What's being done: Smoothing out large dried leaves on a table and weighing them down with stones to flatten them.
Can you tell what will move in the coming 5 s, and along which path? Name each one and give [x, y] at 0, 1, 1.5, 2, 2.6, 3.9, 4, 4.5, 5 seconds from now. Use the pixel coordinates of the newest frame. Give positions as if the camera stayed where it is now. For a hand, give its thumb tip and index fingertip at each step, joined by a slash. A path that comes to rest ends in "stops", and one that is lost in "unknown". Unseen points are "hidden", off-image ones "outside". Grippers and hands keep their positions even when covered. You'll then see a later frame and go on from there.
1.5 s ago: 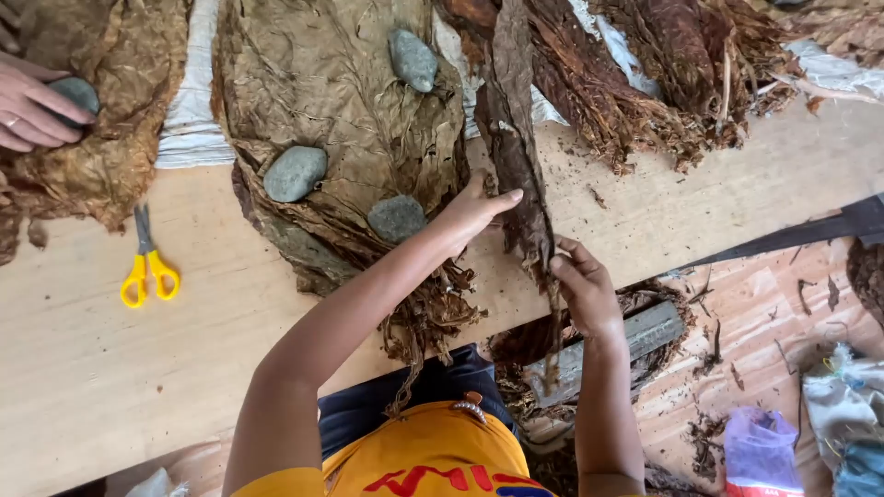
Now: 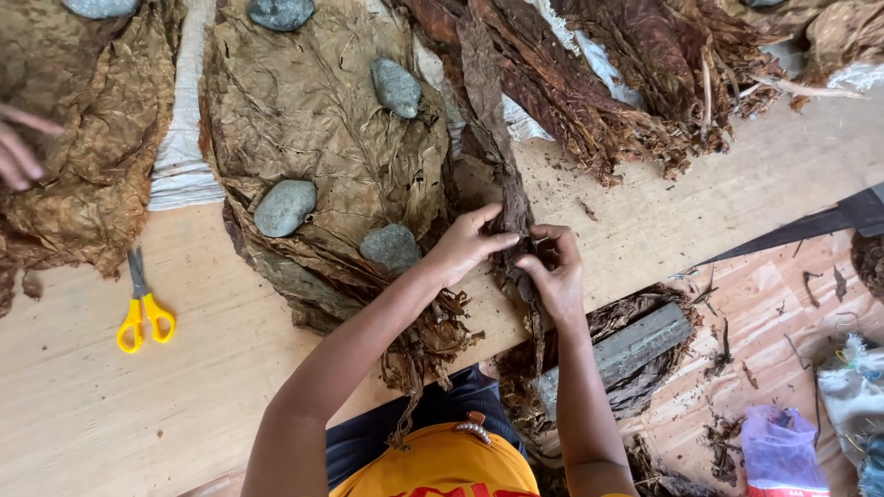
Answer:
large dried tobacco leaf: [506, 193] [510, 201] [514, 200] [554, 213] [491, 206] [523, 215] [523, 215] [527, 201] [524, 195]
left hand: [523, 239]/[500, 207] [524, 235]/[520, 226] [515, 246]/[535, 233] [508, 229]/[512, 214] [486, 182]/[472, 175] [490, 205]/[491, 190] [489, 204]/[491, 194] [515, 221]/[535, 199] [521, 239]/[494, 208]
right hand: [509, 255]/[534, 227] [551, 237]/[538, 241] [560, 240]/[545, 229] [573, 207]/[565, 219] [518, 298]/[494, 259] [561, 218]/[562, 218] [560, 217]/[563, 215] [556, 225]/[553, 219] [552, 217]/[545, 203]

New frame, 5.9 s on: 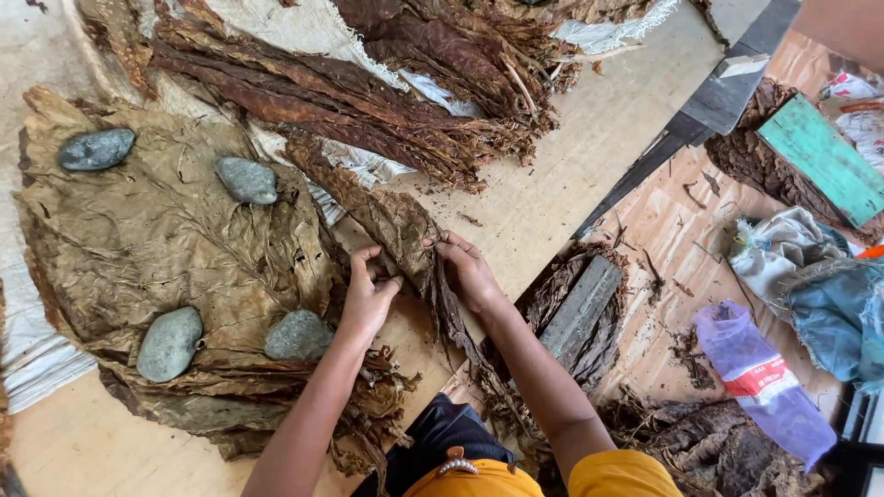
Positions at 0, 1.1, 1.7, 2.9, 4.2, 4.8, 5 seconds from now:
large dried tobacco leaf: [401, 232] [430, 227] [422, 248] [455, 297] [450, 299] [454, 295] [456, 295]
left hand: [399, 280]/[379, 253] [376, 272]/[361, 249] [382, 287]/[384, 239] [416, 259]/[374, 233] [448, 280]/[422, 262] [409, 252]/[425, 256] [447, 291]/[428, 274]
right hand: [434, 243]/[430, 243] [502, 216]/[507, 207] [485, 285]/[484, 261] [406, 260]/[428, 256] [434, 270]/[432, 273] [453, 269]/[458, 263] [472, 248]/[471, 261]

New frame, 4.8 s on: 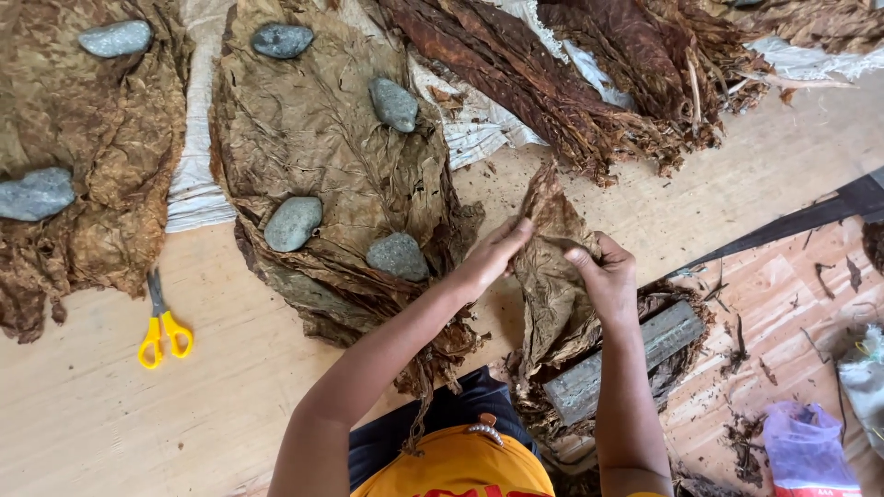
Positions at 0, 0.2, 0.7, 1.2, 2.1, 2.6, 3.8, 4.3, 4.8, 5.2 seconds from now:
large dried tobacco leaf: [555, 276] [557, 276] [578, 268] [584, 249] [623, 226] [576, 195] [514, 169] outside [312, 109] [321, 116]
left hand: [531, 218]/[541, 229] [556, 269]/[539, 246] [532, 236]/[532, 216] [515, 190]/[524, 177] [547, 233]/[538, 220] [480, 156]/[482, 162] [440, 188]/[449, 142] [312, 19]/outside [282, 130]/[251, 98] [282, 151]/[264, 131]
right hand: [563, 252]/[570, 248] [588, 238]/[581, 251] [624, 238]/[622, 243] [622, 224]/[622, 230] [718, 152]/[721, 165] [680, 62]/[678, 100] [613, 147]/[612, 113] outside [371, 106]/[376, 60] [398, 129]/[394, 107]

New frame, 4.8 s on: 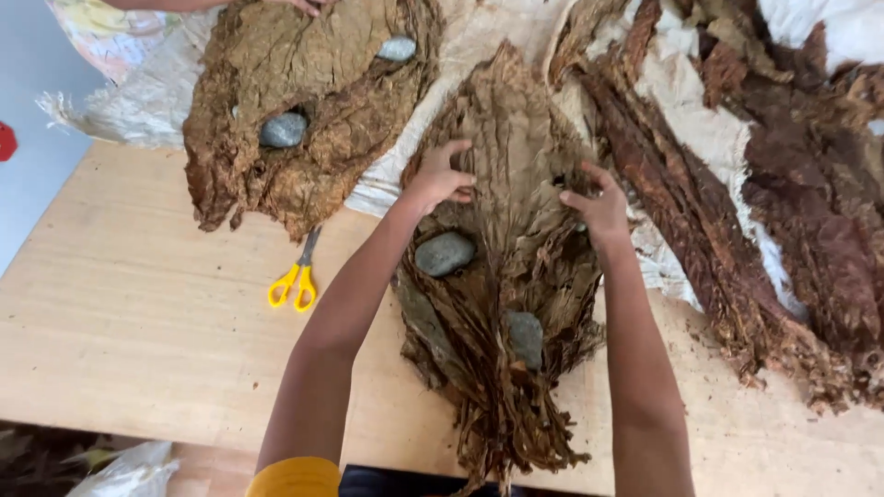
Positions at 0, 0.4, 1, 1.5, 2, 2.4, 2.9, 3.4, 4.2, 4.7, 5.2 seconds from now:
large dried tobacco leaf: [511, 173] [522, 185] [520, 210] [517, 202] [514, 200] [508, 198] [511, 191] [499, 197] [511, 203] [513, 215] [511, 217]
left hand: [479, 177]/[468, 140] [477, 197]/[471, 174] [512, 252]/[509, 233] [506, 257]/[522, 244] [499, 264]/[491, 236] [475, 251]/[477, 211] [469, 210]/[470, 172] [454, 226]/[434, 183] [487, 313]/[526, 282] [504, 374]/[538, 309] [537, 285]/[534, 300]
right hand: [561, 195]/[586, 162] [577, 227]/[585, 209] [540, 294]/[574, 263] [530, 290]/[534, 264] [516, 299]/[531, 266] [526, 300]/[533, 259] [518, 295]/[534, 251] [513, 303]/[548, 248] [542, 296]/[563, 256] [552, 295]/[561, 261] [521, 362]/[520, 316]

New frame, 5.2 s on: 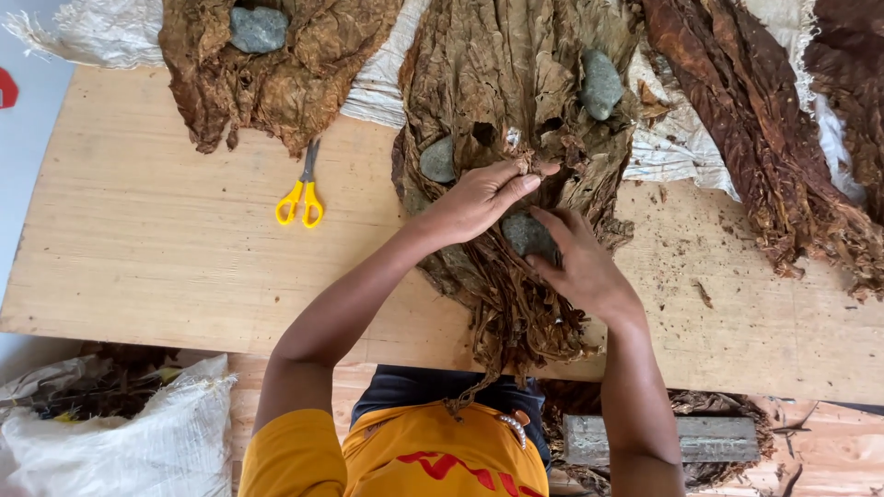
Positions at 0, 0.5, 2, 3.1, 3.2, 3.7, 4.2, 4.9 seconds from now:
large dried tobacco leaf: [511, 90] [505, 107] [522, 77] [534, 89] [535, 91] [531, 87] [525, 87] [522, 87]
squarish gray stone: [529, 235] [640, 211] [527, 229] stops
left hand: [542, 168]/[542, 191] [555, 245]/[580, 209] [544, 138]/[537, 99] [572, 93]/[546, 53] [571, 93]/[547, 52] [572, 95]/[548, 53] [574, 91]/[551, 49] [585, 103]/[560, 63]
right hand: [532, 262]/[531, 215] [646, 223]/[655, 192] [593, 119]/[615, 113] [629, 97]/[631, 84] [618, 86]/[618, 61] [630, 79]/[617, 52] [606, 77]/[619, 74] [622, 97]/[615, 72]

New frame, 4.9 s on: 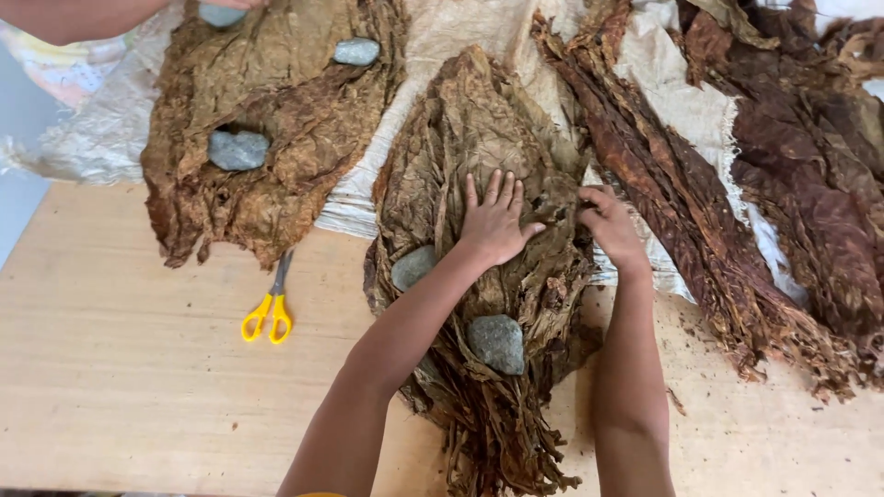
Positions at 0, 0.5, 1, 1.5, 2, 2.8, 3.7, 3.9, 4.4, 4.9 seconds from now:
pointed oblong gray stone: hidden [564, 198] [597, 179] [549, 195] [585, 193] [557, 222] [550, 239] stops
smooth oval gray stone: [414, 268] [414, 268] [414, 268] [414, 268] [414, 268] [414, 268] [416, 282] [418, 279] [437, 231] [458, 279]
left hand: [544, 225]/[520, 186] [545, 229]/[526, 187] [554, 235]/[532, 192] [556, 239]/[535, 195] [562, 243]/[533, 190] [553, 240]/[530, 198] [450, 346]/[461, 322] [450, 351]/[460, 328] [465, 283]/[468, 261] [421, 289]/[411, 257]
right hand: [577, 218]/[569, 195] [538, 225]/[556, 178] [624, 180]/[615, 171] [550, 203]/[572, 174] [592, 206]/[608, 180] [557, 257]/[560, 218] [418, 304]/[397, 278] [435, 298]/[406, 262] [435, 273]/[424, 204] [460, 315]/[448, 259]

